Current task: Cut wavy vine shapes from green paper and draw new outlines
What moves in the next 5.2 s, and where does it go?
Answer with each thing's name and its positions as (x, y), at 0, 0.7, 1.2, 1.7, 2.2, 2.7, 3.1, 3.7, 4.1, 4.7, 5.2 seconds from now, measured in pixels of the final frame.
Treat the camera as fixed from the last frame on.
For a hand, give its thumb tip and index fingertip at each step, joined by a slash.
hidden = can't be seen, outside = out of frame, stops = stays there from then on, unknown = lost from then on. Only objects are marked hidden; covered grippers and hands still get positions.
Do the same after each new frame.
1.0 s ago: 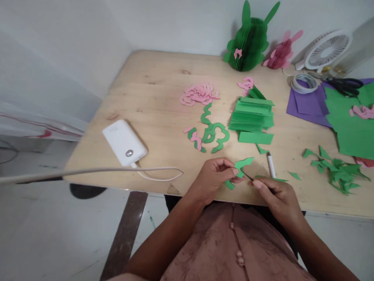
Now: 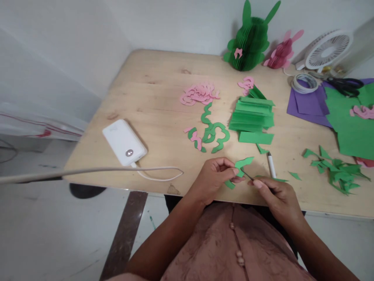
blue-handled thread snips: (252, 180) (252, 179) (275, 169) (269, 166) (270, 183) (261, 189) (263, 179) (260, 171) (257, 167) (259, 173) (251, 180)
left hand: (245, 169)/(236, 173) (245, 169)/(237, 172) (241, 169)/(236, 172) (236, 174)/(245, 173) (240, 182)/(244, 191) (239, 172)/(241, 173) (237, 170)/(238, 172) (239, 171)/(239, 173) (246, 176)/(241, 176) (237, 169)/(232, 170) (238, 172)/(231, 168)
right hand: (253, 182)/(248, 190) (253, 182)/(247, 189) (262, 171)/(257, 171) (256, 170)/(254, 174) (253, 180)/(253, 182) (249, 187)/(247, 186) (252, 180)/(249, 176) (248, 173)/(244, 172) (245, 170)/(246, 174) (261, 177)/(253, 186) (252, 182)/(250, 196)

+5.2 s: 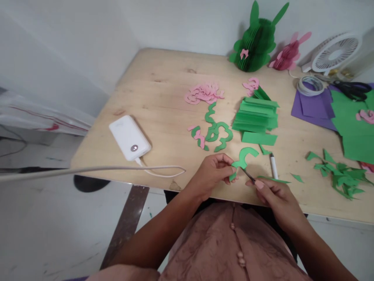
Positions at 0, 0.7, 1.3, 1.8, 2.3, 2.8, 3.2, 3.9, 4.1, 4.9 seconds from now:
blue-handled thread snips: (253, 180) (250, 175) (249, 174) (248, 174) (248, 173) (248, 173) (247, 172) (247, 172) (247, 173) (249, 175)
right hand: (254, 181)/(252, 196) (251, 178)/(252, 196) (250, 176)/(257, 197) (250, 176)/(255, 196) (250, 176)/(246, 189) (250, 176)/(257, 197) (250, 176)/(245, 188) (250, 176)/(243, 186) stops

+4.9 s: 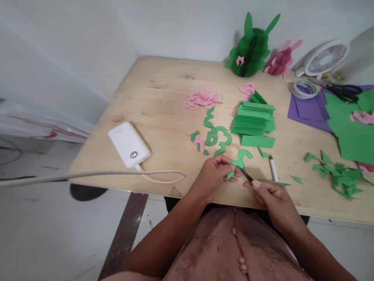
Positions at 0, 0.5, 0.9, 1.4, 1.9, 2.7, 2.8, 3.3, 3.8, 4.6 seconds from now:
right hand: (251, 182)/(244, 190) (251, 182)/(244, 189) (250, 182)/(244, 191) (251, 180)/(255, 199) (250, 178)/(246, 191) (250, 178)/(243, 188) stops

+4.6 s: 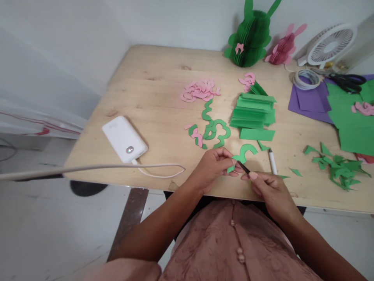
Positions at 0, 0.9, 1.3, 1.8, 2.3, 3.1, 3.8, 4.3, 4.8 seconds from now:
blue-handled thread snips: (246, 169) (246, 169) (246, 170) (246, 170) (253, 169) (254, 156) (254, 155) (252, 157) (251, 156)
right hand: (247, 173)/(241, 182) (248, 174)/(241, 182) (247, 174)/(240, 181) (247, 174)/(241, 182) (256, 173)/(247, 181) (243, 161)/(243, 166) (243, 160)/(244, 164) (240, 163)/(241, 163) (238, 164)/(242, 166)

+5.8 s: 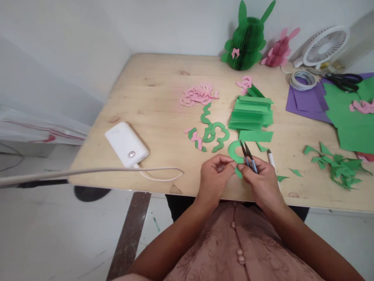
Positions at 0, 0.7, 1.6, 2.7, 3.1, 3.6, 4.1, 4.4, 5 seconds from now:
blue-handled thread snips: (248, 158) (249, 157) (249, 158) (255, 157) (285, 153) (309, 162) (303, 166) (302, 166) (305, 169)
wavy green paper cutout: (234, 155) (234, 156) (233, 156) (237, 161) (228, 153) (225, 143) (226, 137) (220, 135) (221, 145)
left hand: (238, 163)/(236, 167) (239, 163)/(234, 168) (238, 164)/(234, 168) (244, 168)/(240, 172) (232, 159)/(226, 160) (212, 155)/(213, 143) (234, 168)/(232, 149) (229, 167)/(227, 149) (267, 188)/(265, 162)
right hand: (237, 166)/(242, 169) (237, 165)/(243, 169) (237, 165)/(241, 167) (242, 162)/(244, 165) (276, 155)/(269, 158) (299, 163)/(291, 162) (293, 166)/(288, 165) (293, 166)/(288, 164) (297, 169)/(289, 167)

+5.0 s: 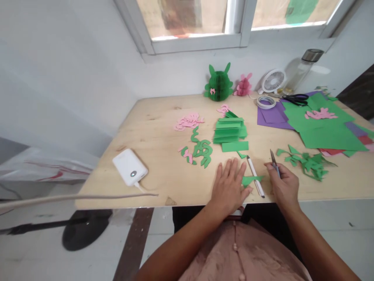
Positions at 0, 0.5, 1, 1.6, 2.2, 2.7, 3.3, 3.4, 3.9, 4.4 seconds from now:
blue-handled thread snips: (275, 165) (286, 177) (303, 175) (301, 169) (306, 150) (331, 177) (299, 169) (305, 164) (324, 176) (336, 184)
large green paper offcut: (250, 180) (249, 163) (243, 160) (278, 153) (278, 153) (278, 153) hidden hidden hidden hidden
leaf-shaped green paper scrap: (273, 170) (273, 170) (273, 170) (273, 170) (273, 170) (273, 170) (273, 170) (273, 170) (281, 170) (290, 169)
left hand: (250, 188)/(244, 164) (246, 168)/(245, 161) (233, 163)/(237, 165) (233, 165)/(237, 162) (223, 169)/(226, 173) (236, 164)/(238, 168) (280, 157)/(282, 157) (284, 158)/(287, 160) (278, 165)/(277, 170) (290, 156)/(292, 158)
right hand: (268, 165)/(265, 166) (277, 177)/(274, 176) (294, 176)/(289, 175) (290, 169)/(285, 168) (299, 143)/(295, 145) (327, 169)/(318, 168) (300, 160)/(292, 161) (305, 157)/(297, 158) (320, 166)/(315, 166) (334, 172)/(326, 173)

